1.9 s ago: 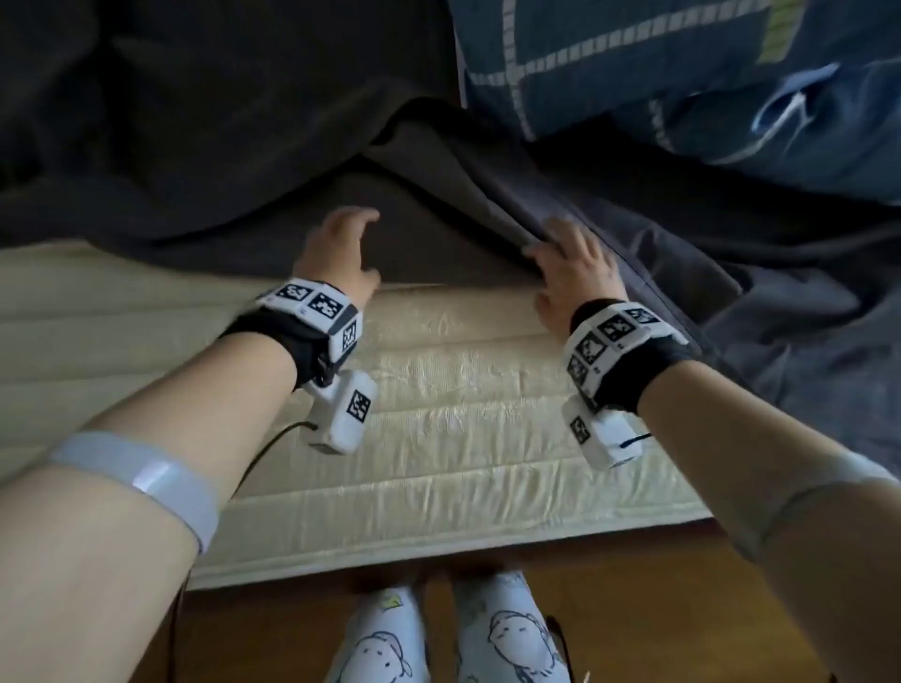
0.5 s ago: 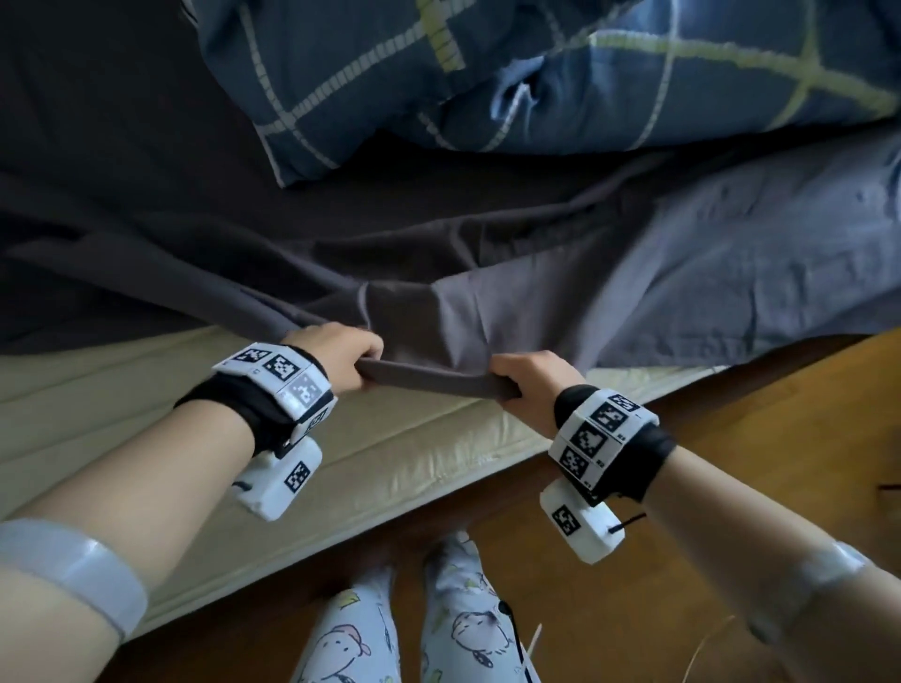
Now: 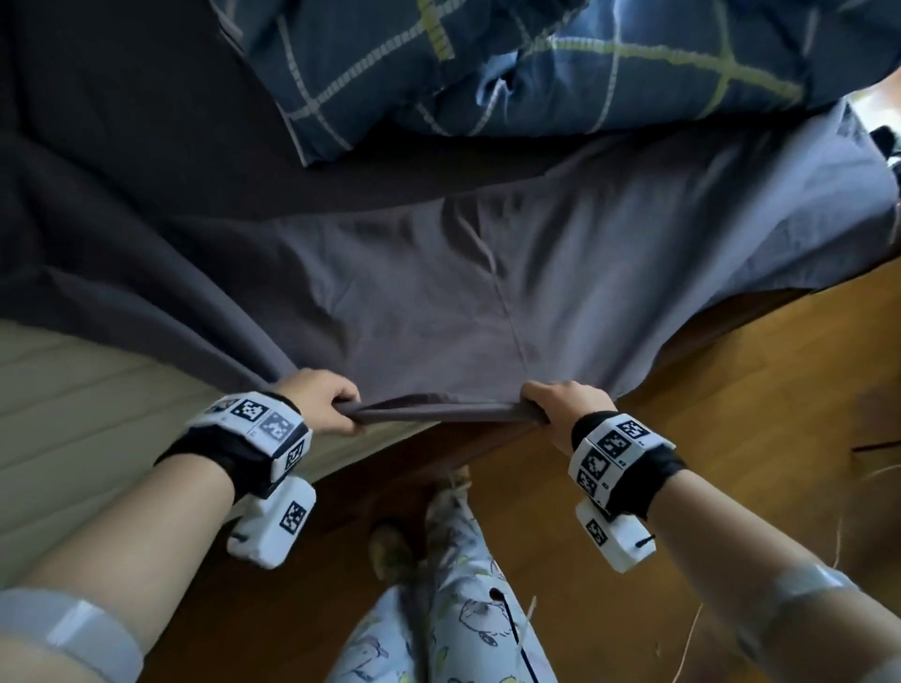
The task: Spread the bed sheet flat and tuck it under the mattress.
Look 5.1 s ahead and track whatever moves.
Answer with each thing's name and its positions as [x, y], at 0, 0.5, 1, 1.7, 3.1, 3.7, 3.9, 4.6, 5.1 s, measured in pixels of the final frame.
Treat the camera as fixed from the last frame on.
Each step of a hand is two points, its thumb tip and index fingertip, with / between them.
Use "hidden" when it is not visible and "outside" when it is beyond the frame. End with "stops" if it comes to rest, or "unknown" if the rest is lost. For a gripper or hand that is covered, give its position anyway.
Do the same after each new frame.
dark gray bed sheet: [408, 268] [433, 330] [580, 315] [580, 315] [661, 213] [672, 209] [163, 192] stops
left hand: [360, 431]/[352, 424] [420, 558]/[423, 553] [647, 513]/[626, 514] outside [826, 240]/[796, 207] [833, 251]/[809, 215] [861, 257]/[836, 247] [795, 326]/[820, 356] [570, 520]/[586, 551]
right hand: [538, 407]/[524, 403] [592, 507]/[577, 501] [770, 542]/[755, 528] outside outside outside/[899, 237] outside/[895, 253] [814, 292]/[796, 284] [585, 417]/[566, 402]

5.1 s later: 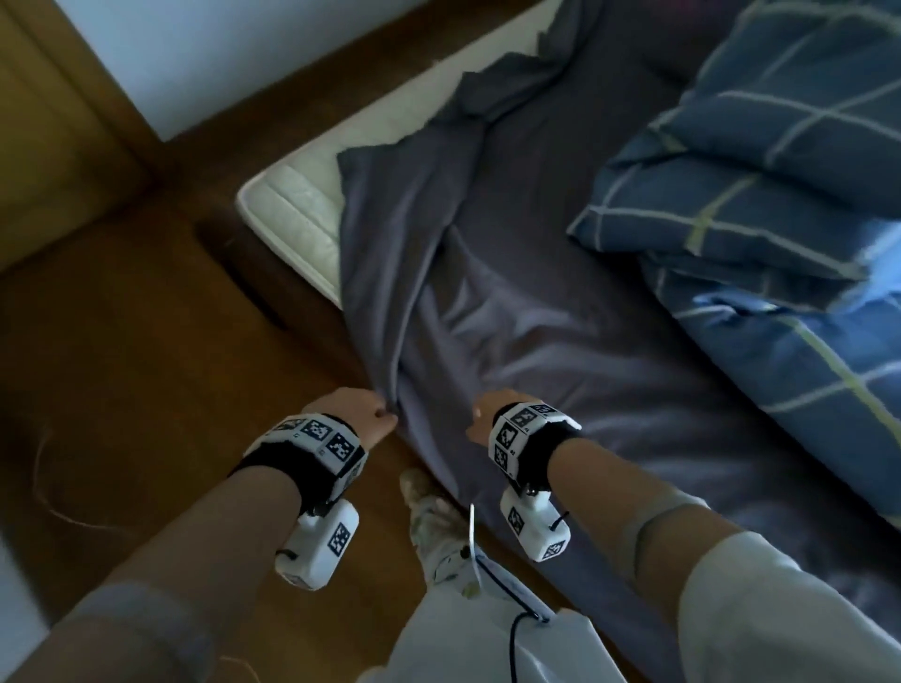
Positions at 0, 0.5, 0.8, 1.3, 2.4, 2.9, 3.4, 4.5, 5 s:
dark gray bed sheet: [563, 268] [563, 268] [563, 268] [563, 268] [470, 301] [435, 287] [409, 265] [705, 376] [705, 376]
left hand: [396, 411]/[380, 432] [208, 257]/[190, 273] [112, 198]/[97, 206] [210, 129]/[195, 133] [331, 159]/[350, 147] [292, 169]/[297, 176] [209, 160]/[244, 159] [165, 167]/[161, 170] [180, 1]/[174, 8]
right hand: [476, 435]/[483, 426] [289, 259]/[308, 258] [217, 217]/[231, 218] [261, 160]/[277, 172] [313, 202]/[326, 198] [263, 208]/[264, 209] [210, 200]/[225, 208] [172, 201]/[175, 206] outside

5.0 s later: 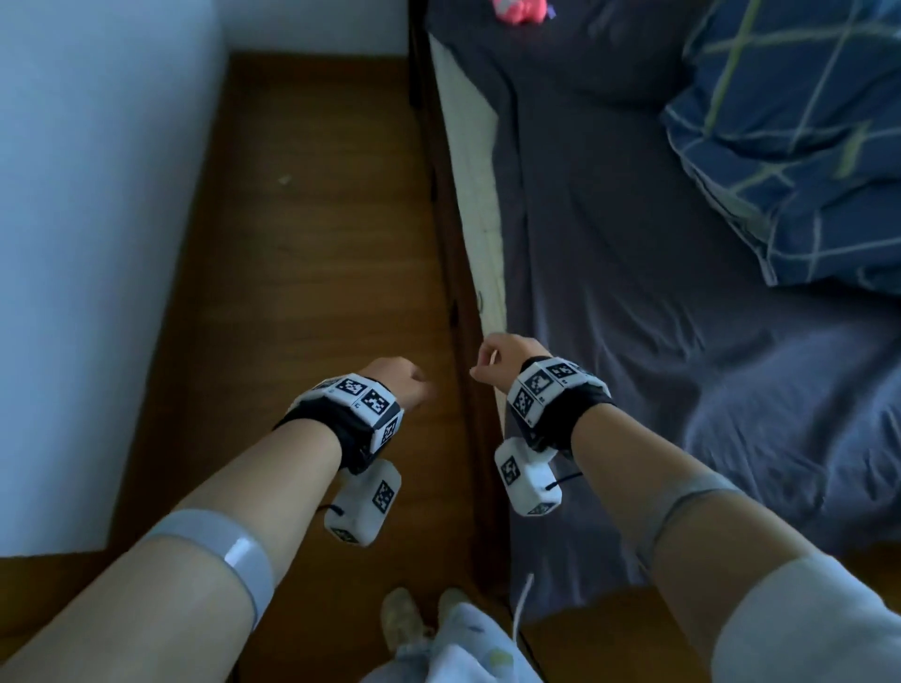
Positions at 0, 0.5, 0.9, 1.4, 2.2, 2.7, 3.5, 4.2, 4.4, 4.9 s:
dark gray bed sheet: [676, 296] [676, 296] [676, 296] [676, 296] [561, 227] [547, 223] [535, 144] [535, 144] [535, 144] [501, 100]
left hand: [430, 387]/[424, 404] [432, 202]/[414, 195] [412, 114]/[396, 115] [445, 109]/[435, 107] [499, 207]/[509, 207] [464, 211]/[465, 205] [459, 153]/[451, 145] [420, 69]/[411, 58] [434, 65]/[428, 61] [441, 69]/[453, 71]
right hand: [470, 369]/[480, 369] [469, 211]/[479, 213] [444, 117]/[451, 118] [465, 169]/[466, 176] [511, 260]/[515, 265] [470, 259]/[468, 265] [468, 168]/[468, 171] [434, 87]/[435, 88] [444, 82]/[448, 82] [446, 92]/[461, 93]

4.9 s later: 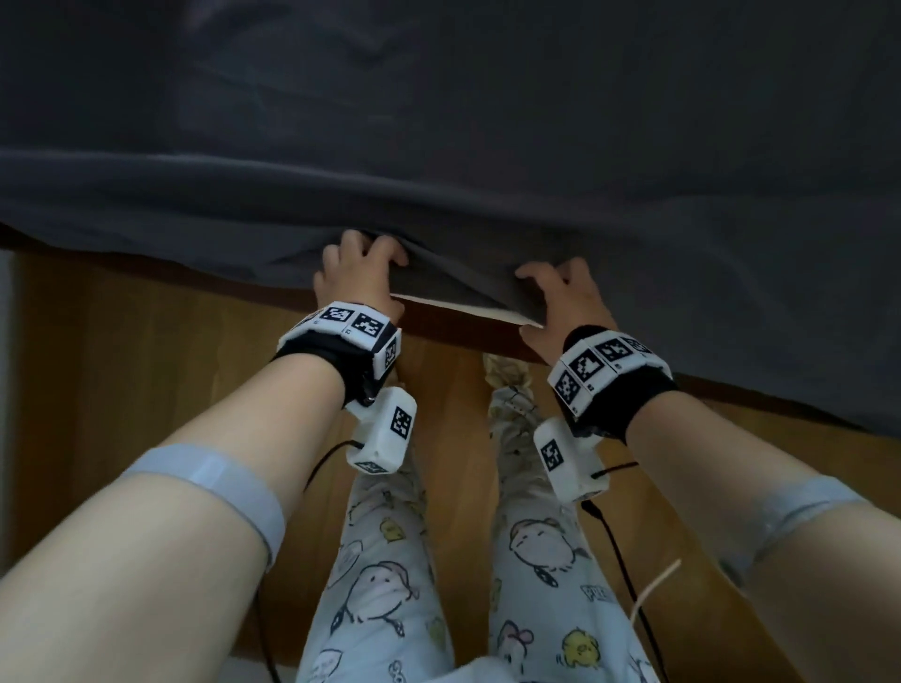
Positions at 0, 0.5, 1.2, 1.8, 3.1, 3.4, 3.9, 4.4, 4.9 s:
dark gray bed sheet: [493, 127] [447, 137] [397, 100] [241, 87] [667, 124] [667, 124] [721, 166] [815, 156] outside
left hand: [396, 296]/[398, 255] [371, 317]/[365, 311] [240, 330]/[249, 336] outside [625, 371]/[614, 350] [686, 308]/[711, 240] [721, 253]/[726, 179] [871, 290]/[877, 239] outside
right hand: [528, 327]/[520, 274] [479, 330]/[474, 308] [442, 307]/[429, 306] [173, 240]/[191, 200] [739, 451]/[729, 446] [790, 447]/[784, 444] [821, 378]/[784, 395] outside/[884, 443] outside

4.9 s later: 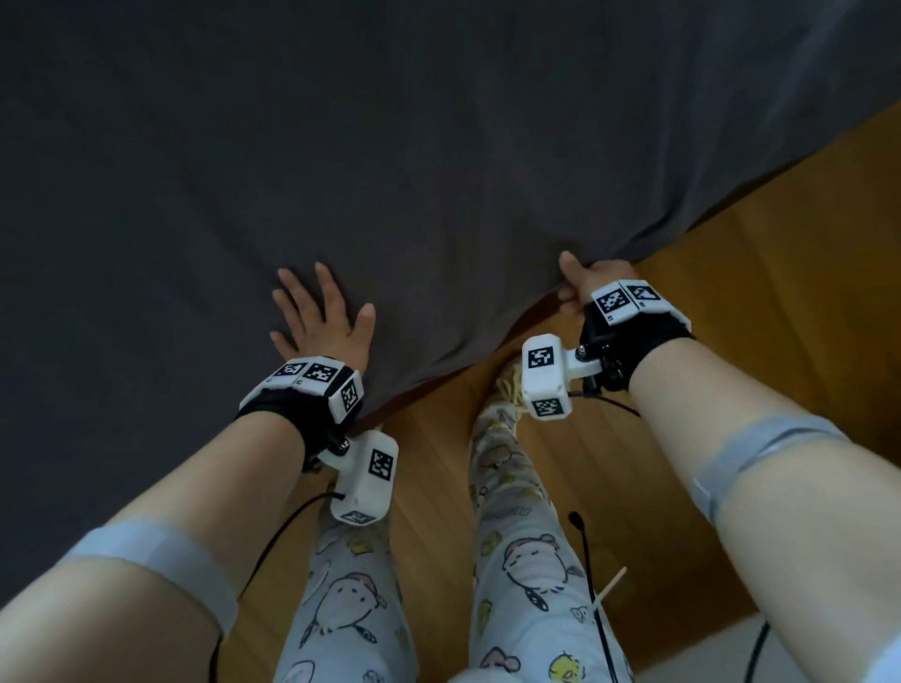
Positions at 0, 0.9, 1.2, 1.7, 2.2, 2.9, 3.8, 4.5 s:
dark gray bed sheet: [380, 169] [476, 59] [521, 29] [554, 7] [599, 22] outside outside outside
left hand: [370, 304]/[322, 262] [542, 178]/[510, 124] [589, 101]/[546, 27] [602, 81]/[544, 16] [735, 95]/[666, 64] outside [873, 28]/outside outside/[880, 16]
right hand: [556, 247]/[556, 286] [737, 143]/[723, 191] [762, 110]/[751, 171] [882, 29]/[856, 121] outside outside outside outside

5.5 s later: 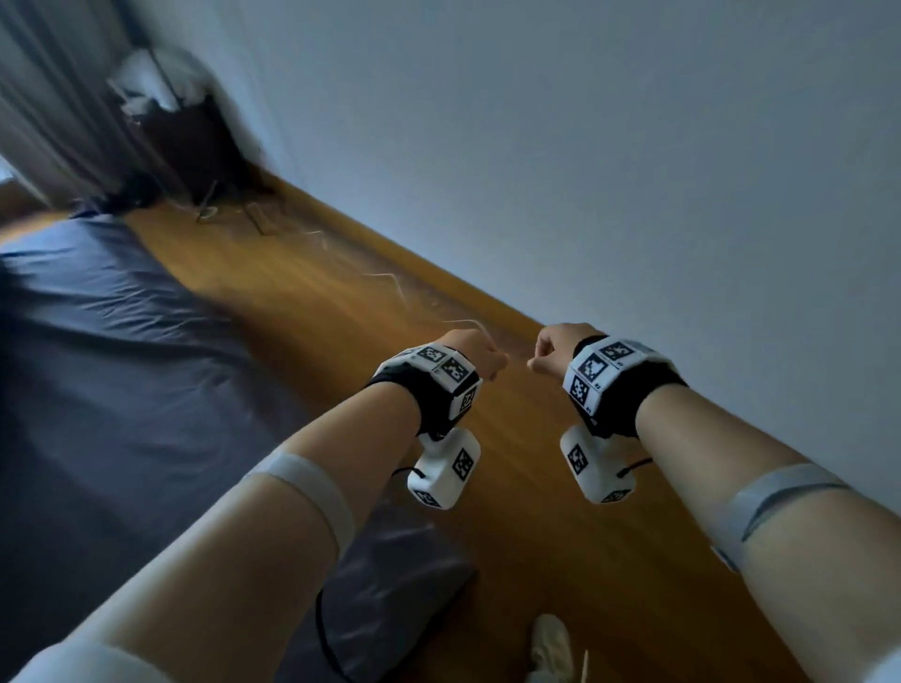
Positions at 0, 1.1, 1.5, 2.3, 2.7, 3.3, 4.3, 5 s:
dark gray bed sheet: [127, 423] [127, 423] [127, 423] [127, 423] [127, 423] [48, 258] [55, 256] [61, 255]
left hand: [504, 355]/[491, 382] [299, 142]/[295, 157] [177, 121]/[178, 132] [14, 172]/[10, 179] outside outside outside outside
right hand: [530, 362]/[541, 364] [312, 150]/[319, 154] [199, 131]/[207, 136] [56, 175]/[62, 178] [63, 209]/[68, 214] [67, 229]/[67, 229] [62, 236]/[72, 236] [65, 226]/[65, 225]

